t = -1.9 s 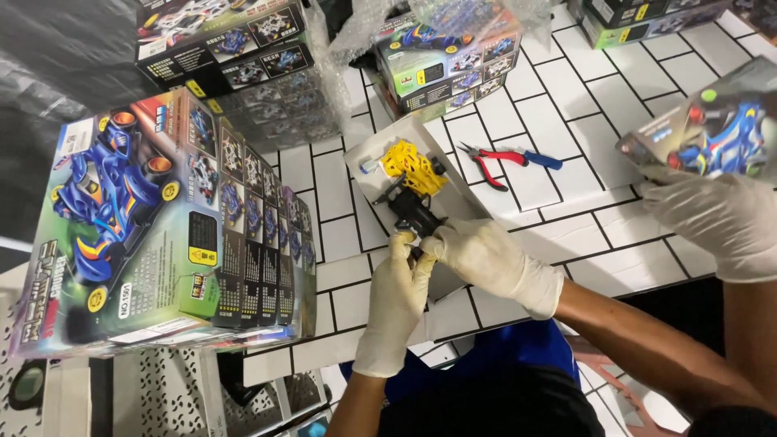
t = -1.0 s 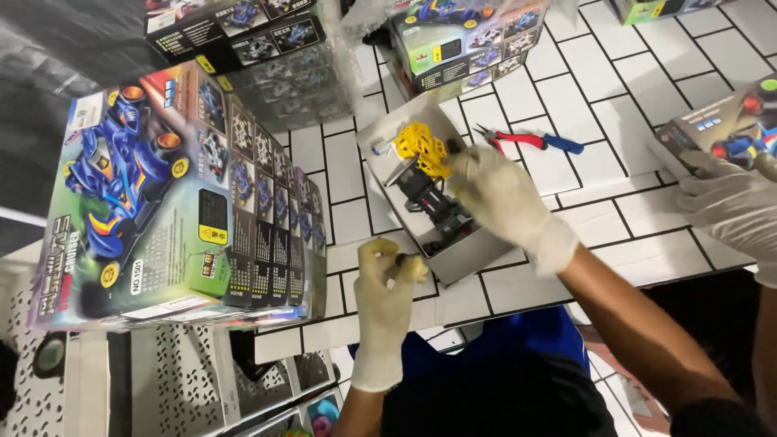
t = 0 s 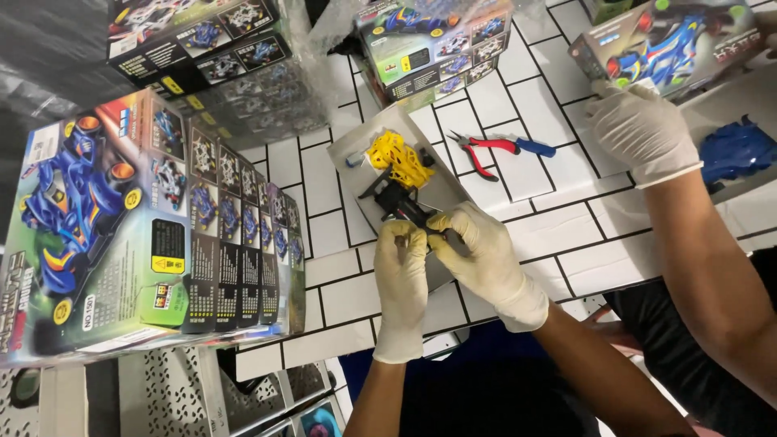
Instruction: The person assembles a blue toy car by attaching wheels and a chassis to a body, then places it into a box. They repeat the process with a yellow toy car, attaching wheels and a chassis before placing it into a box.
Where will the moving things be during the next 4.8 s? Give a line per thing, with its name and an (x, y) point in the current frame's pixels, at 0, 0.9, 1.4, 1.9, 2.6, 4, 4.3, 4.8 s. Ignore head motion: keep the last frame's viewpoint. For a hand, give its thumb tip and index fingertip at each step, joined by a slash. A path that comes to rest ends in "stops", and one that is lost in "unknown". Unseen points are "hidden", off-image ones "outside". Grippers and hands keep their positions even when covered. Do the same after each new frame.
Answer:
small black wheel with axle: (447, 238) (452, 206) (425, 221) (415, 231) (432, 217) (458, 200) (454, 204) hidden
left hand: (425, 235)/(418, 237) (452, 210)/(440, 205) (440, 210)/(432, 200) (436, 224)/(425, 215) (434, 228)/(420, 223) (421, 225)/(423, 205) (393, 226)/(389, 218) (400, 245)/(396, 236)
right hand: (428, 234)/(437, 234) (458, 206)/(455, 196) (466, 194)/(460, 184) (430, 238)/(412, 192) (437, 218)/(447, 220) (463, 198)/(456, 189) (464, 196)/(450, 200) (432, 237)/(439, 214)

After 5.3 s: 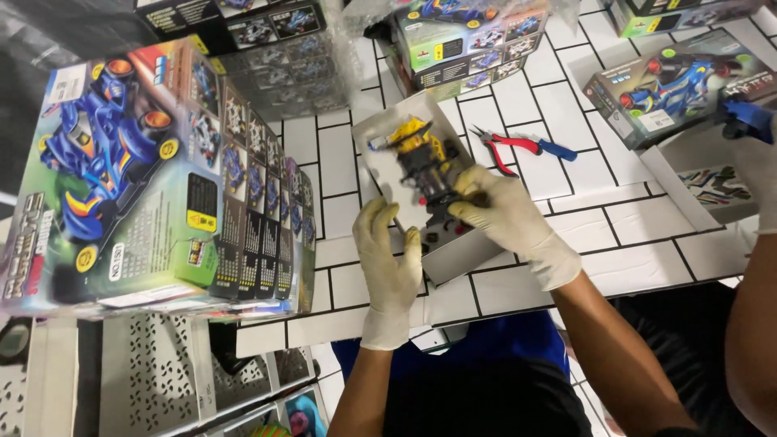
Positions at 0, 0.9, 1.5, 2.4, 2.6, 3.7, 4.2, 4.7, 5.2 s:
black toy car chassis: (426, 174) (444, 174) (458, 172) (461, 167) (457, 168) (440, 162) (411, 152) (398, 156) (425, 159)
small black wheel with axle: hidden hidden hidden hidden hidden (471, 196) (449, 205) (457, 191) (445, 213)
left hand: (415, 232)/(399, 207) (429, 230)/(424, 186) (428, 224)/(425, 212) (421, 229)/(420, 213) (420, 227)/(417, 211) (412, 214)/(394, 187) (412, 219)/(398, 186) (410, 223)/(392, 196) (425, 227)/(413, 199)
right hand: (448, 210)/(454, 192) (437, 221)/(445, 211) (440, 213)/(448, 207) (442, 217)/(446, 206) (436, 216)/(446, 204) (448, 197)/(460, 188) (458, 212)/(458, 203) (464, 187)/(463, 184) (430, 201)/(443, 206)

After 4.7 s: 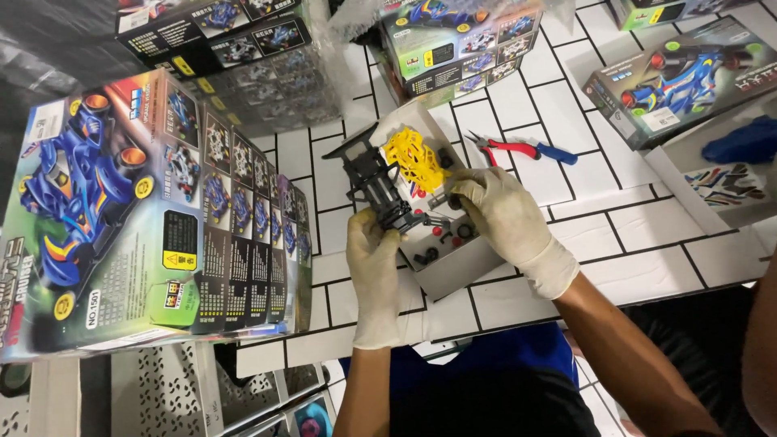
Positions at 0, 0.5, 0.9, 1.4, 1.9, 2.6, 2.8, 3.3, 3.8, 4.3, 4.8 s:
black toy car chassis: (376, 185) (400, 190) (390, 210) (385, 195) (406, 195) (396, 247) (396, 247) (396, 247) (396, 247) (396, 247) hidden
white cardboard box tray with parts: (425, 194) (425, 194) (425, 194) (425, 194) (425, 194) (418, 204) (415, 202) (401, 206) (394, 227) (375, 227) (405, 258)
box lid printed with white race car: (459, 269) (459, 269) (459, 269) (459, 269) (459, 269) (460, 274) (447, 284) (444, 295) (515, 189) (434, 229) (428, 231)
small black wheel with axle: (453, 202) (439, 228) (437, 222) (452, 204) (460, 201) hidden hidden hidden hidden hidden hidden
left hand: (403, 239)/(384, 212) (419, 243)/(405, 215) (418, 240)/(409, 222) (411, 232)/(396, 211) (430, 226)/(389, 188) (389, 226)/(374, 207) (377, 219)/(370, 198) (356, 225)/(352, 205) (352, 242)/(344, 224) (377, 251)/(372, 237) (418, 243)/(396, 218)
right hand: (460, 197)/(459, 195) (423, 216)/(436, 221) (419, 229)/(434, 239) (462, 189)/(467, 191) (462, 201)/(464, 188) (475, 178)/(476, 159) (479, 175)/(467, 180) (470, 204)/(468, 177) (536, 157)/(542, 122) (493, 195)/(495, 166) (479, 251)/(480, 196)

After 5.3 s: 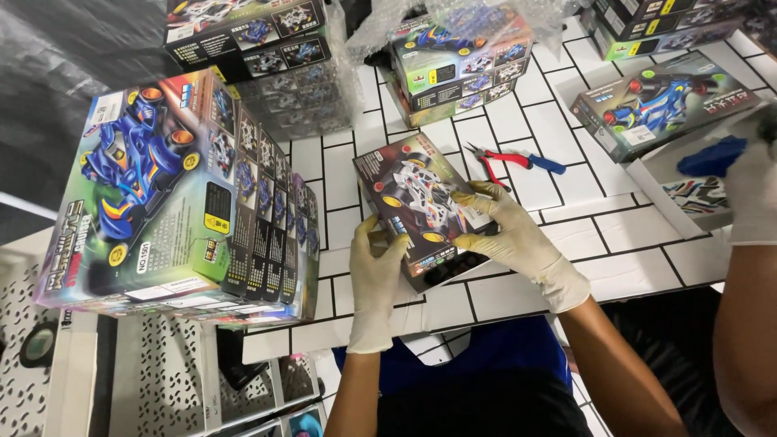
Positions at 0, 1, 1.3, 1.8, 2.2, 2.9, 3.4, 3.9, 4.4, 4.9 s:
box lid printed with white race car: (422, 204) (427, 216) (429, 214) (427, 215) (429, 218) (425, 212) (424, 206) (424, 202) stops
left hand: (411, 236)/(380, 214) (444, 311)/(411, 247) (426, 291)/(415, 247) (429, 295)/(417, 254) (422, 298)/(417, 258) (450, 296)/(444, 247) (456, 250)/(475, 229) (459, 249)/(476, 233) (454, 253)/(475, 232) (452, 259)/(474, 238)
right hand: (453, 246)/(455, 202) (479, 282)/(472, 215) (469, 264)/(474, 224) (475, 261)/(476, 226) (480, 267)/(482, 220) (482, 259)/(492, 240) (484, 254)/(489, 252) (487, 256)/(488, 254) (486, 255)/(483, 252) (484, 259)/(480, 250)

